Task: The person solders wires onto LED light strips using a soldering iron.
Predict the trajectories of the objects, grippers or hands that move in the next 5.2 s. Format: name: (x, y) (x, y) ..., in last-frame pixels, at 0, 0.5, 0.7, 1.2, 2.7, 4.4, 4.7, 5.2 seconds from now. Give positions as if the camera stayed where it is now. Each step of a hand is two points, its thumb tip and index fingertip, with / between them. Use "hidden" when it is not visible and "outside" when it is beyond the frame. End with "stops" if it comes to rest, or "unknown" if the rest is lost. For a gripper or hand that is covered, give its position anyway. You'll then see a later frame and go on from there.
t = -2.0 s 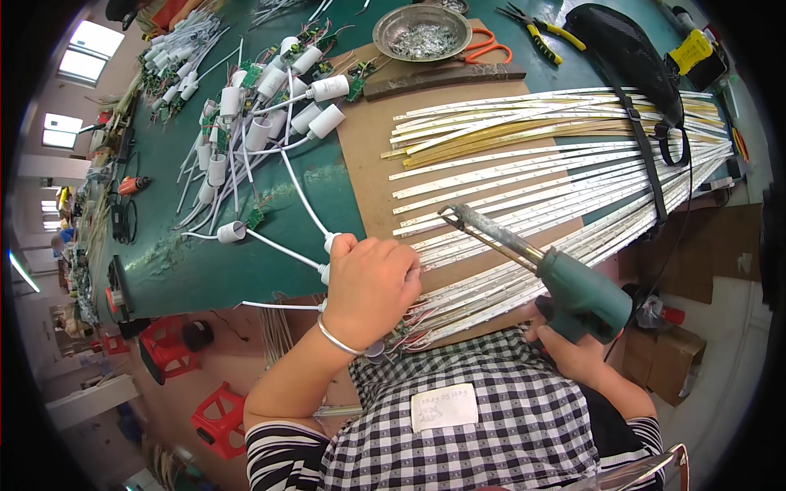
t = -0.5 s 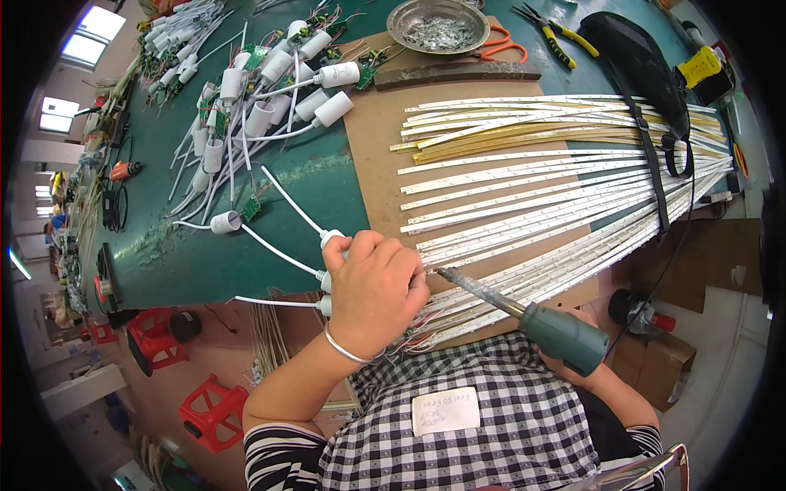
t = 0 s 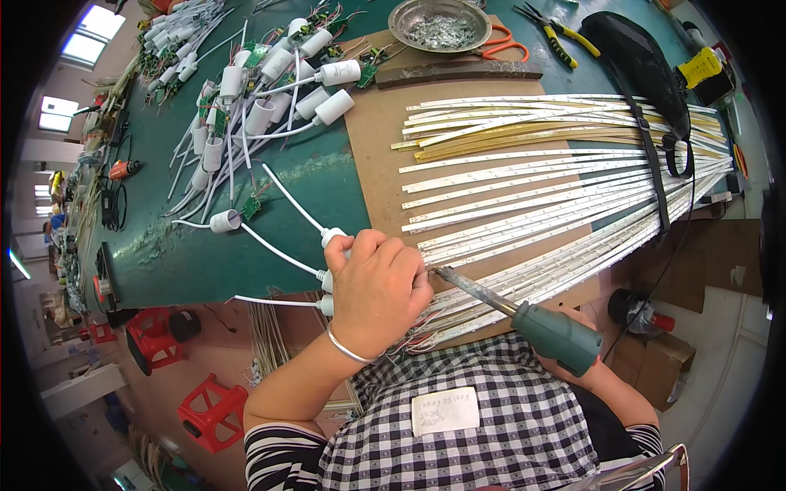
green soldering gun: (553, 334) (556, 336) (553, 336) (572, 336) (578, 322) (549, 326) (592, 305) (630, 57)
right hand: (529, 356)/(534, 319) (530, 355)/(537, 321) (528, 357)/(535, 321) (541, 350)/(540, 327) (547, 346)/(550, 315) (531, 350)/(530, 325) (560, 330)/(560, 302) (595, 67)/(588, 44)

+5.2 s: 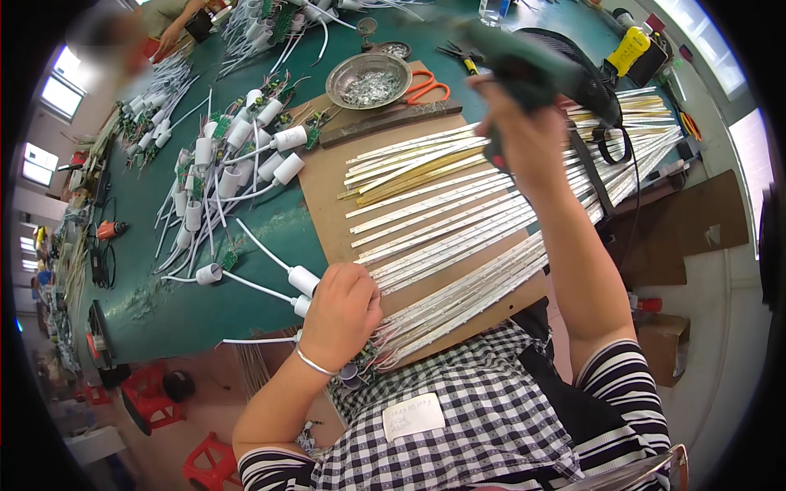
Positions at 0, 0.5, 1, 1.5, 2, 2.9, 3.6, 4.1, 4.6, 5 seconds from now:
green soldering gun: (516, 68) (525, 204) (459, 218) (460, 219) (433, 249) (437, 243) (440, 246) (526, 291) (523, 337) (519, 338)
left hand: (372, 300)/(370, 296) (362, 304)/(365, 287) (353, 312)/(371, 307) (355, 313)/(359, 311) (365, 292)/(362, 287) (373, 310)/(373, 302) (371, 307)/(369, 302) stops
right hand: (482, 89)/(479, 70) (525, 230)/(498, 212) (457, 239)/(435, 227) (457, 243)/(437, 228) (404, 304)/(402, 284) (411, 295)/(406, 279) (410, 299)/(405, 280) (486, 316)/(473, 302) (501, 363)/(501, 323) (501, 364)/(498, 330)

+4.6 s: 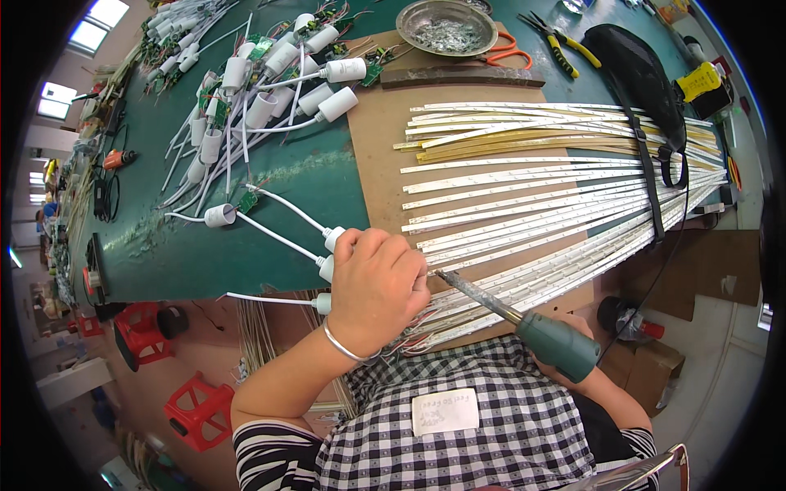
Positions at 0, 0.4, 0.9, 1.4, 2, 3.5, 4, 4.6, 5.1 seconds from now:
green soldering gun: (554, 342) (549, 342) (598, 313) (616, 264) (614, 258) (610, 259) (618, 281) (560, 337) (547, 332)
white end cap with cable and circuit board: (334, 238) (334, 238) (334, 237) (333, 239) (328, 263) hidden hidden hidden hidden
white end cap with cable and circuit board: (327, 268) (327, 268) (327, 268) (327, 268) (318, 291) hidden hidden hidden hidden
white end cap with cable and circuit board: (220, 216) (220, 216) (220, 216) (220, 216) (220, 216) (210, 219) (303, 251) stops
right hand: (524, 363)/(538, 323) (524, 364)/(531, 329) (567, 330)/(562, 300) (609, 291)/(589, 250) (610, 286)/(586, 244) (605, 287)/(584, 255) (611, 310)/(585, 264) (532, 358)/(530, 328) (517, 358)/(520, 327)

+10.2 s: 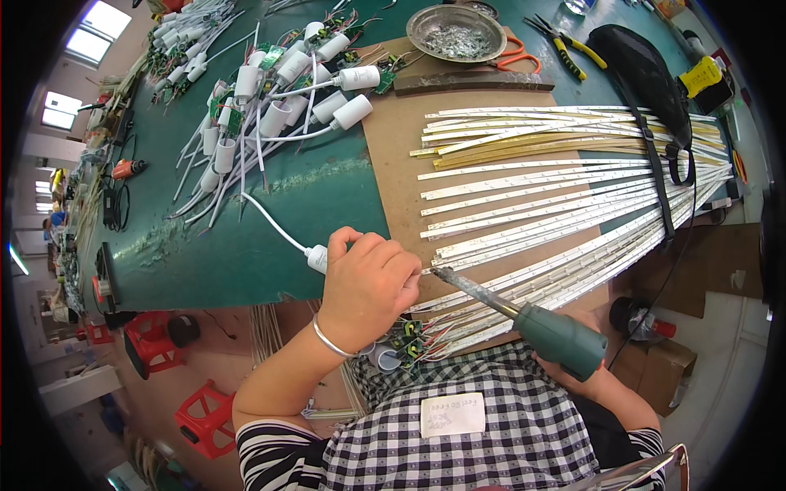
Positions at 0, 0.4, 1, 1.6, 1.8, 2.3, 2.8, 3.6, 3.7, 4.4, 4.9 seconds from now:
green soldering gun: (556, 338) (550, 335) (580, 331) (586, 327) (586, 326) (598, 317) (601, 309) (603, 306) (606, 306) (597, 314) (578, 332)
white end cap with cable and circuit board: (352, 112) (352, 112) (352, 112) (352, 112) (352, 112) (352, 112) (346, 124) (318, 218) (332, 225) (317, 208) (334, 253)
left hand: (405, 274)/(410, 274) (406, 274)/(410, 273) (406, 273)/(410, 272) (404, 273)/(408, 272) (404, 275)/(408, 274) (365, 173)/(357, 149) (332, 161)/(323, 128) (310, 236)/(328, 197) (343, 258)/(365, 227) (383, 250)/(393, 243) (416, 282)/(419, 278)
right hand: (531, 360)/(538, 323) (529, 358)/(534, 325) (546, 349)/(548, 322) (555, 344)/(560, 313) (556, 343)/(560, 313) (576, 333)/(565, 304) (578, 325)/(566, 299) (581, 327)/(563, 296) (585, 329)/(567, 296) (577, 333)/(558, 303) (547, 353)/(545, 333)

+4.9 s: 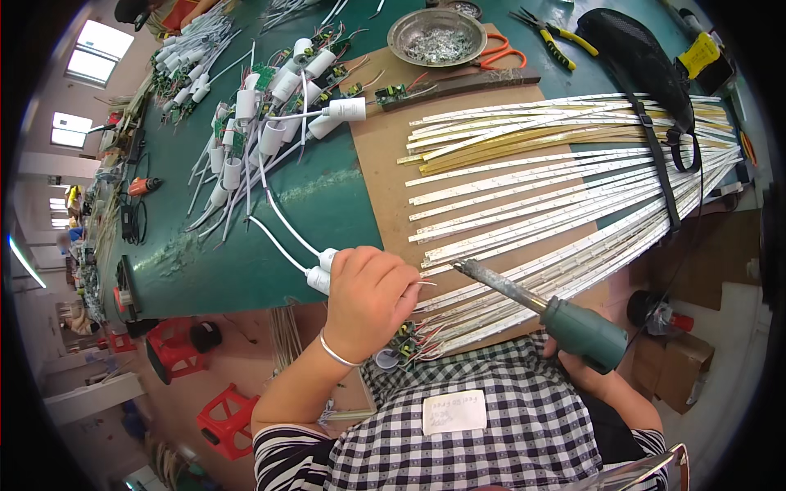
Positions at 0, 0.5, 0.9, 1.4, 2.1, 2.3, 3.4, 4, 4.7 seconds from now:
green soldering gun: (580, 331) (575, 328) (573, 327) (570, 329) (561, 331) (554, 330) (559, 332) (554, 331) (547, 329)
right hand: (548, 353)/(546, 332) (544, 356)/(543, 330) (541, 355)/(543, 329) (539, 355)/(540, 327) (534, 355)/(534, 332) (529, 353)/(530, 333) (537, 352)/(539, 328) (533, 352)/(534, 330) (527, 350)/(532, 320)

